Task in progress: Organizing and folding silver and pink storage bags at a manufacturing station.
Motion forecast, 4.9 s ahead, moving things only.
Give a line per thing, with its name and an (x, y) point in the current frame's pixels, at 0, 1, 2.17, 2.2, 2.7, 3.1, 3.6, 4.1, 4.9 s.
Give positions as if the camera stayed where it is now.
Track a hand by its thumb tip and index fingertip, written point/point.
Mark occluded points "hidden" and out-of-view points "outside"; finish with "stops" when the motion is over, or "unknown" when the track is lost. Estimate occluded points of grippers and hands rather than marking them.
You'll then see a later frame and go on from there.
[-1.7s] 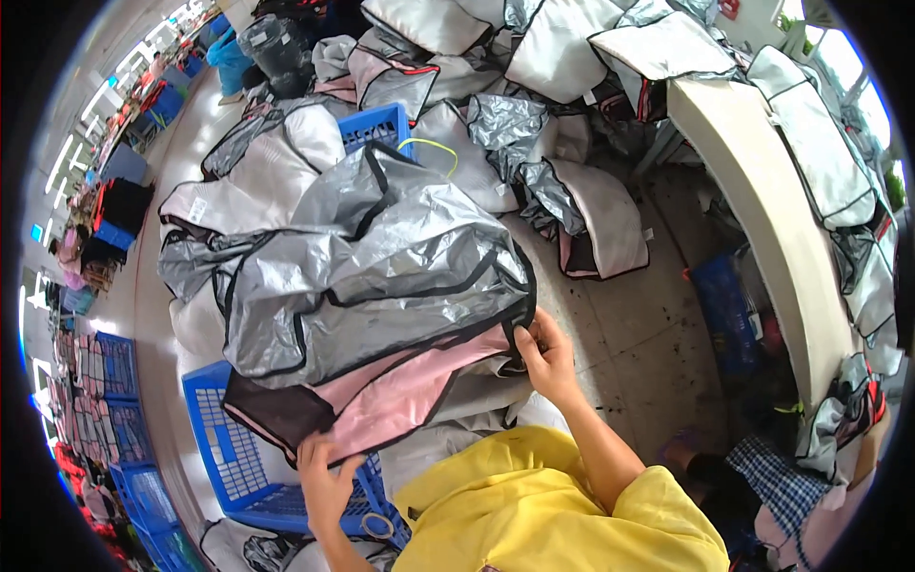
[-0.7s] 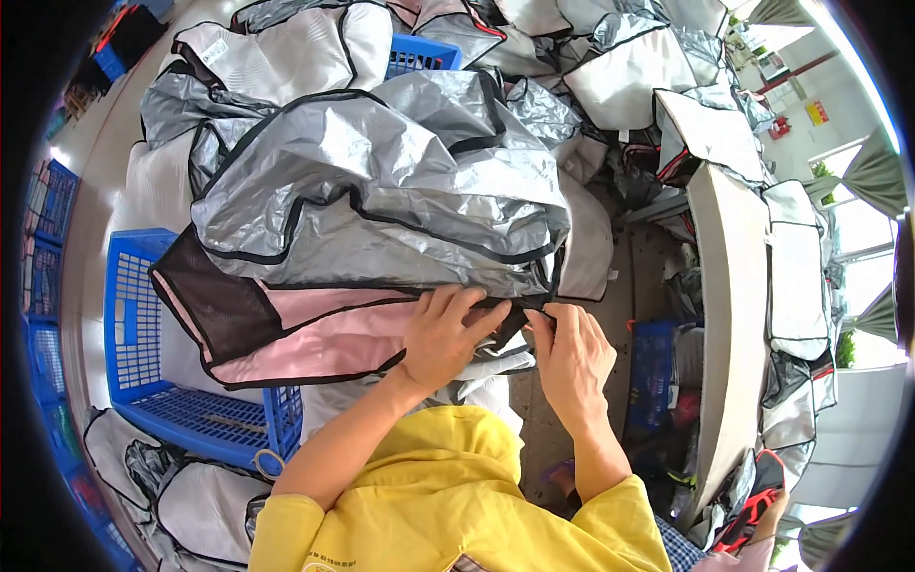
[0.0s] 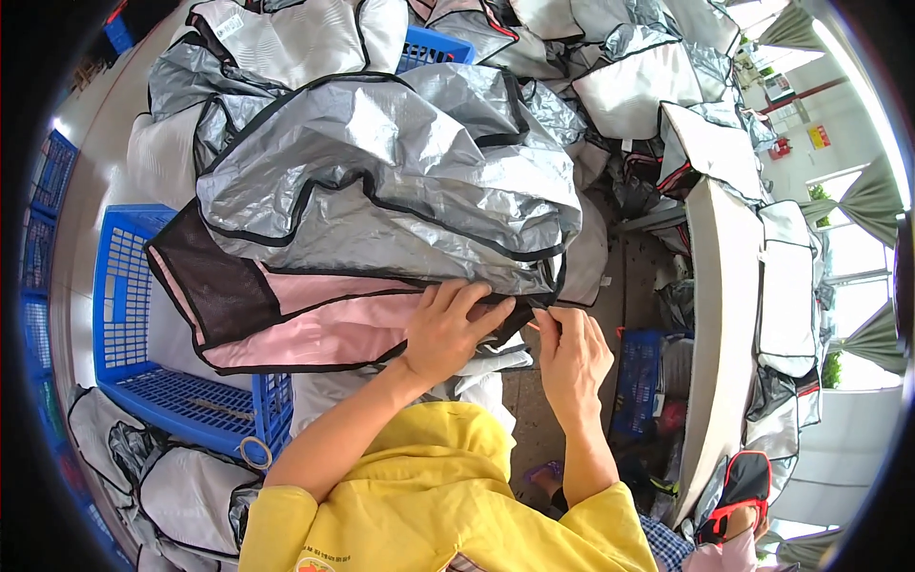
silver and pink storage bag: (375, 226) (374, 221) (363, 221) (378, 221) (374, 223) (378, 222) (376, 223) (384, 210) (366, 232)
left hand: (478, 323)/(512, 301) (484, 324)/(510, 301) (497, 326)/(515, 304) (508, 329)/(525, 306) (388, 404)/(390, 380) (324, 385)/(322, 366) (280, 245)/(300, 259) (280, 248)/(292, 276) (276, 322)/(269, 337)
right hand: (543, 315)/(556, 316) (539, 314)/(553, 313) (558, 290)/(584, 266) (564, 287)/(591, 263) (565, 267)/(566, 266) (568, 274)/(563, 275) (541, 277)/(548, 270) (512, 252)/(513, 256) (566, 256)/(572, 286)

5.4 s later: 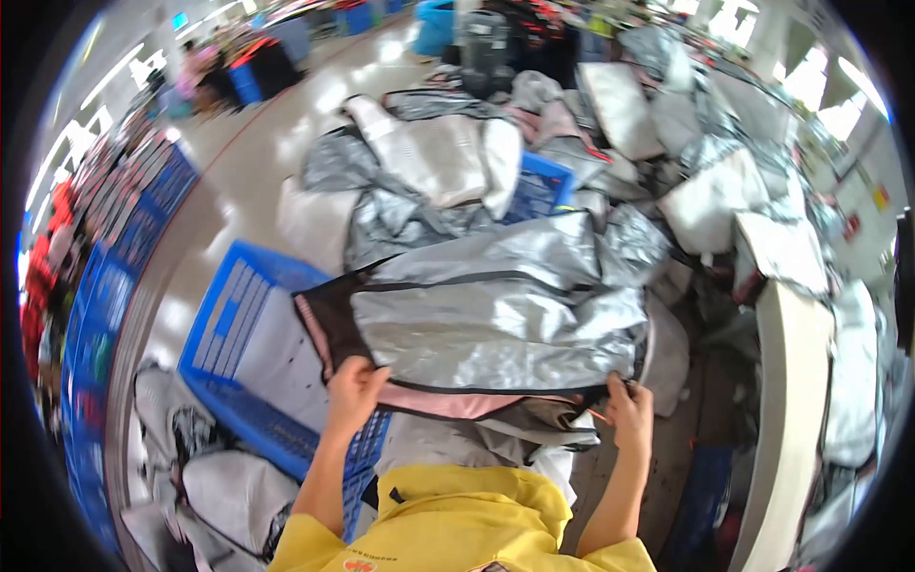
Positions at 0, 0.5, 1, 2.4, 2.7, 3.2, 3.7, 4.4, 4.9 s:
silver and pink storage bag: (486, 322) (494, 321) (482, 334) (474, 359) (496, 340) (492, 340) (465, 340) (503, 288) (799, 300)
left hand: (387, 372)/(373, 376) (481, 283)/(482, 259) (520, 344)/(514, 331) (511, 383)/(520, 359) (543, 397)/(553, 363) (533, 404)/(541, 368) (305, 346)/(280, 336) (319, 266)/(313, 232) unknown
right hand: (613, 377)/(615, 398) (600, 394)/(601, 421) (600, 400)/(603, 419) (618, 272)/(633, 257) (614, 244)/(638, 227) (616, 249)/(633, 243) (581, 258)/(602, 260) (639, 344)/(644, 340) (538, 477)/(530, 484)

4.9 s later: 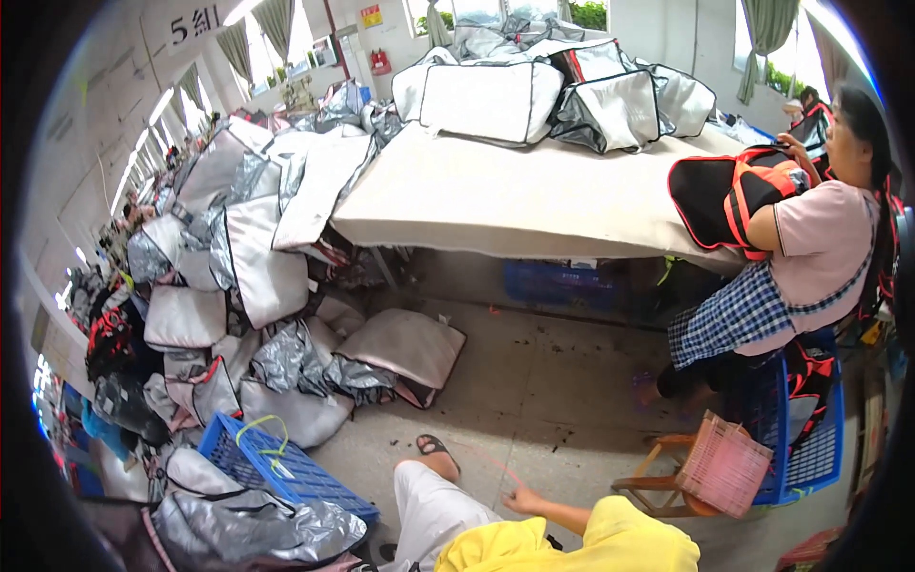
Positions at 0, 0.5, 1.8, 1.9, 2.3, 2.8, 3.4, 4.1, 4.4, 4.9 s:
silver and pink storage bag: (238, 335) outside (629, 114) (629, 114) hidden hidden hidden hidden hidden hidden
silver and pink storage bag: (197, 475) (197, 475) (197, 475) (197, 475) (197, 475) (197, 475) (198, 520) (146, 535) outside outside
black thread snips with orange cord: hidden hidden (467, 479) (469, 479) (445, 482) (414, 485) (409, 481) (334, 482) (392, 498) (405, 515)
right hand: (496, 502)/(508, 503) (485, 462)/(492, 462) (461, 486)/(471, 481) (462, 486)/(473, 480) (428, 476)/(428, 473) (409, 487)/(407, 481) (406, 485)/(403, 479) (314, 458)/(311, 446) (375, 500)/(374, 497) (392, 521)/(394, 527)

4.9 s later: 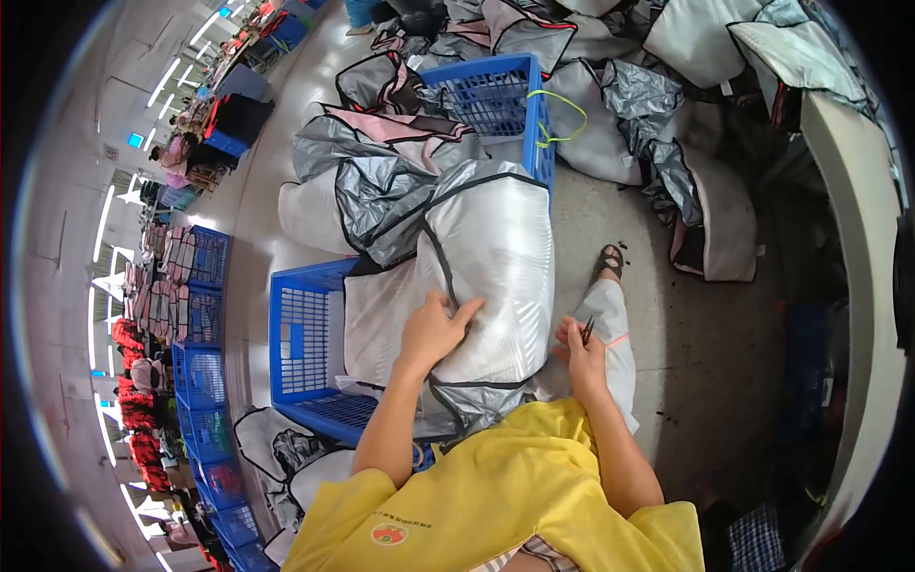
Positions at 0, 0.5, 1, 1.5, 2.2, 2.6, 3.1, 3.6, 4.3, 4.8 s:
silver and pink storage bag: (457, 300) (462, 304) (385, 308) (388, 335) (399, 339) (408, 336) (417, 334) (431, 326) (420, 331) (415, 323)
black thread snips with orange cord: (586, 332) (562, 312) (502, 314) (510, 349) (590, 421) (547, 324) (533, 295) (548, 311) (561, 426) (585, 403)
left hand: (476, 302)/(444, 304) (455, 302)/(450, 323) (287, 346)/(289, 369) (291, 369)/(291, 377) (314, 369)/(292, 346) (318, 368)/(295, 344) (350, 367)/(321, 343) (361, 370)/(333, 342) (339, 350)/(318, 326) (351, 361)/(360, 364)
right hand: (574, 323)/(563, 321) (554, 305)/(543, 313) (479, 310)/(465, 324) (491, 346)/(505, 363) (676, 382)/(535, 248) (631, 435)/(482, 268) (535, 246)/(512, 238) (546, 266)/(530, 256) (531, 427)/(521, 424) (563, 391)/(553, 388)

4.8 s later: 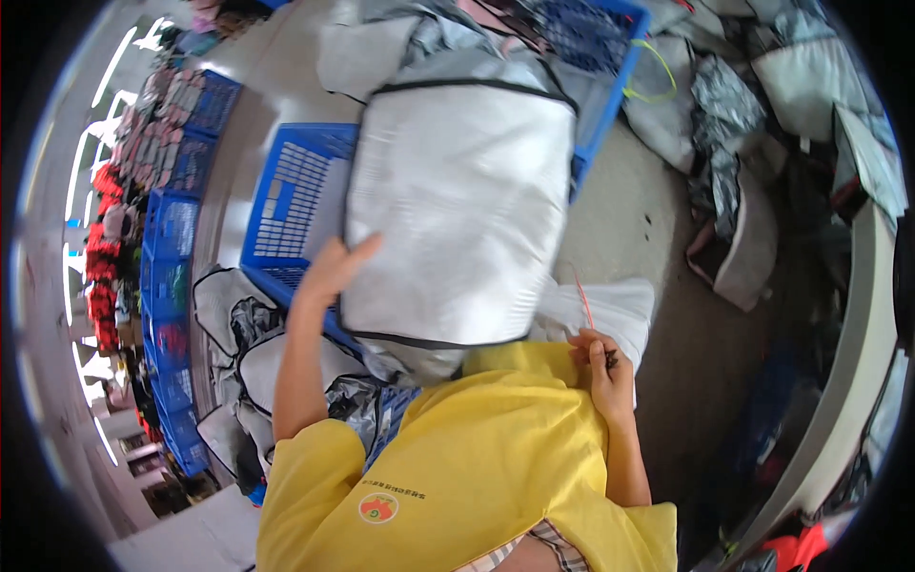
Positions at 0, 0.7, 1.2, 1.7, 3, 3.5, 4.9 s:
silver and pink storage bag: (457, 214) (514, 203) (466, 202) (448, 199) (447, 195) (450, 198) (471, 201)
black thread snips with orange cord: (610, 362) (700, 256) (532, 222) (399, 207) (390, 220) (388, 228) (447, 162)
left hand: (375, 235)/(376, 241) (657, 322)/(656, 280) (381, 277)/(370, 269) (393, 258)/(380, 248) (375, 256)/(382, 250) (373, 272)/(375, 271) (369, 267)/(381, 265)
right hand: (596, 342)/(581, 334) (687, 228)/(677, 217) (492, 178)/(491, 171) (392, 232)/(388, 226) (378, 236)/(383, 232) (382, 238)/(390, 235) (426, 166)/(422, 184)

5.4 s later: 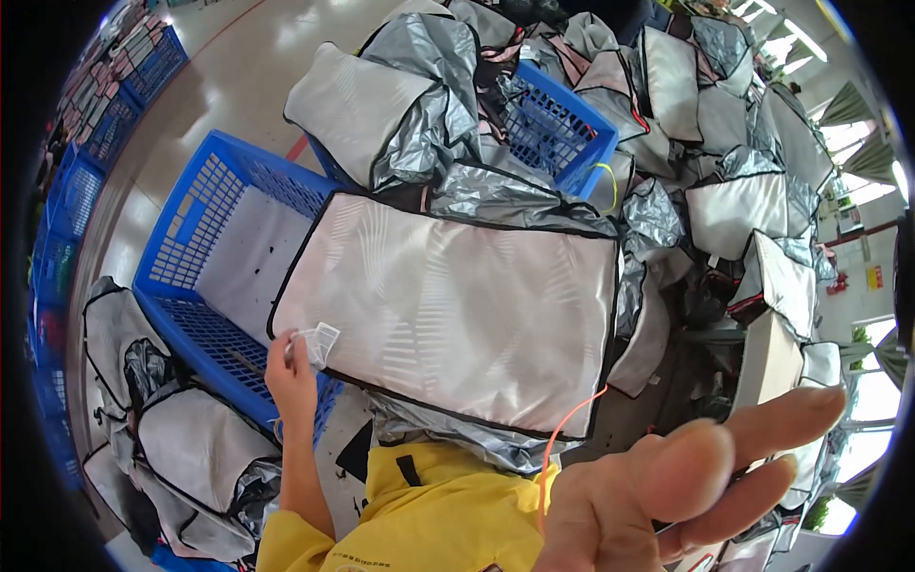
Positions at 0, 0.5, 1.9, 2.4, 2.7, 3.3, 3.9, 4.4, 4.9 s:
silver and pink storage bag: (457, 315) (460, 319) (533, 255) (587, 288) (576, 266) (551, 289) (540, 316) (539, 311) (567, 320)
black thread snips with orange cord: (565, 276) (660, 275) hidden hidden hidden hidden hidden hidden hidden
left hand: (298, 338)/(297, 336) (340, 196)/(322, 195) (351, 223)/(314, 180) (475, 247)/(486, 225) (439, 230)/(441, 222) (437, 339)/(444, 334) (449, 288)/(443, 274) (449, 240)/(447, 244) (456, 238)/(455, 224)
right hand: (760, 456)/(759, 372) (646, 253)/(646, 258) (598, 342)/(603, 342) (635, 365)/(651, 355) (657, 302)/(662, 299) (654, 396)/(656, 389) (614, 426)/(617, 421) (603, 430)/(607, 424) (599, 425)/(602, 419)

